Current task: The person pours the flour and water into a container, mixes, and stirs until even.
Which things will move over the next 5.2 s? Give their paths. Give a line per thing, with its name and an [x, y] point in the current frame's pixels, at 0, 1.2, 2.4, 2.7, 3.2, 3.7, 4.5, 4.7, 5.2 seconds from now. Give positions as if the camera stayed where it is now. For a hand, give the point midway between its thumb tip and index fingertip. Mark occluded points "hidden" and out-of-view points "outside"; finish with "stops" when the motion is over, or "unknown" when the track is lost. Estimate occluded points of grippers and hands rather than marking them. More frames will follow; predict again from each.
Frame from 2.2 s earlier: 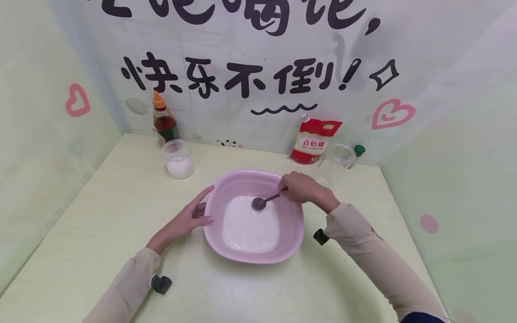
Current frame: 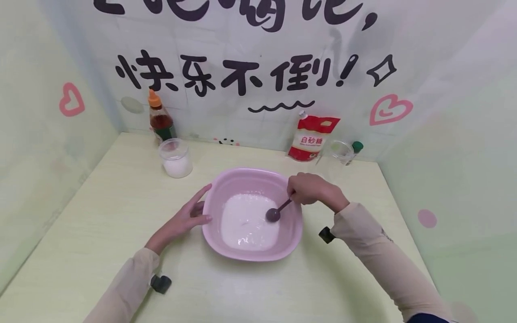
gray-brown plastic spoon: [278, 211] [274, 214] [270, 223] [270, 208] [248, 225] [269, 227] [247, 234] [249, 235] [273, 203]
right hand: [293, 201] [294, 203] [287, 208] [287, 197] [267, 211] [285, 212] [266, 216] [269, 219] [288, 192]

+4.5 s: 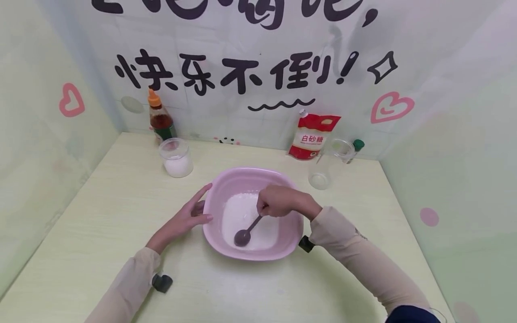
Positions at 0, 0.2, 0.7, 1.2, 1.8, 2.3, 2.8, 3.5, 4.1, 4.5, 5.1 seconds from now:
gray-brown plastic spoon: [247, 233] [250, 234] [273, 202] [241, 198] [249, 234] [272, 206] [244, 192] [244, 234] [255, 198] [237, 201] [257, 235]
right hand: [266, 215] [269, 218] [288, 191] [260, 193] [269, 219] [289, 194] [265, 188] [266, 219] [276, 190] [258, 198] [277, 220]

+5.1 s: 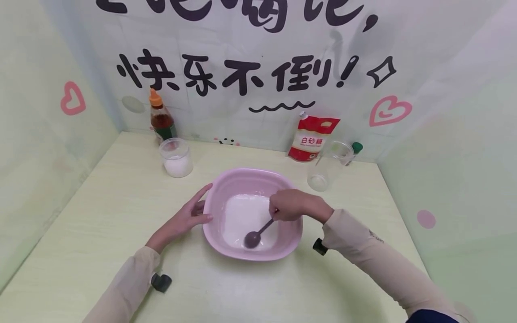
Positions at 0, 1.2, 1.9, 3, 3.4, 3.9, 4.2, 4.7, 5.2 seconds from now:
gray-brown plastic spoon: [258, 235] [260, 232] [255, 194] [275, 201] [252, 194] [240, 231] [266, 233] [272, 203] [240, 198]
right hand: [277, 220] [280, 218] [275, 188] [292, 191] [271, 189] [261, 218] [284, 217] [288, 192] [257, 193]

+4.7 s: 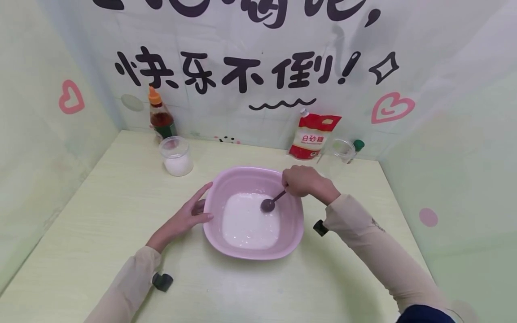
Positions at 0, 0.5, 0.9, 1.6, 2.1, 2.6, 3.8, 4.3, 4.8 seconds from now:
gray-brown plastic spoon: [272, 202] [240, 197] [237, 228] [273, 194] [236, 211] [271, 231] [243, 232] [271, 203] [239, 203]
right hand: [289, 191] [258, 192] [257, 215] [291, 185] [255, 203] [287, 214] [260, 217] [283, 194] [256, 197]

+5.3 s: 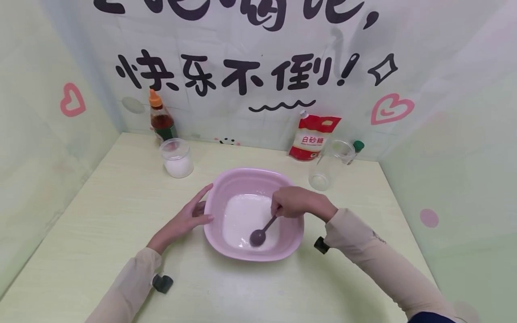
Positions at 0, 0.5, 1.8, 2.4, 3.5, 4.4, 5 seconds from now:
gray-brown plastic spoon: [263, 232] [264, 196] [270, 196] [237, 211] [243, 203] [277, 216] [246, 201]
right hand: [277, 217] [280, 189] [285, 189] [254, 204] [259, 196] [292, 201] [264, 195]

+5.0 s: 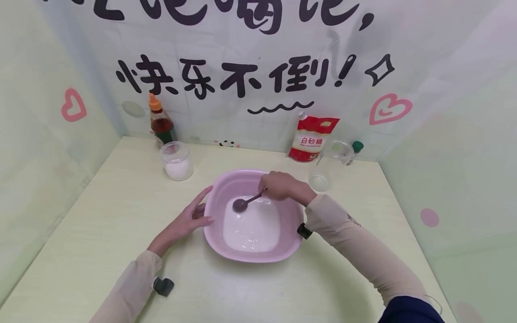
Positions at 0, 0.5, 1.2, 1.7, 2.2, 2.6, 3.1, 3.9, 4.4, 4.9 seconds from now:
gray-brown plastic spoon: [246, 203] [263, 233] [250, 194] [243, 234] [274, 207] [253, 193] [238, 227] [276, 196] [241, 198] [253, 235]
right hand: [263, 197] [281, 217] [268, 189] [262, 220] [290, 197] [269, 187] [257, 217] [290, 190] [260, 194] [272, 221]

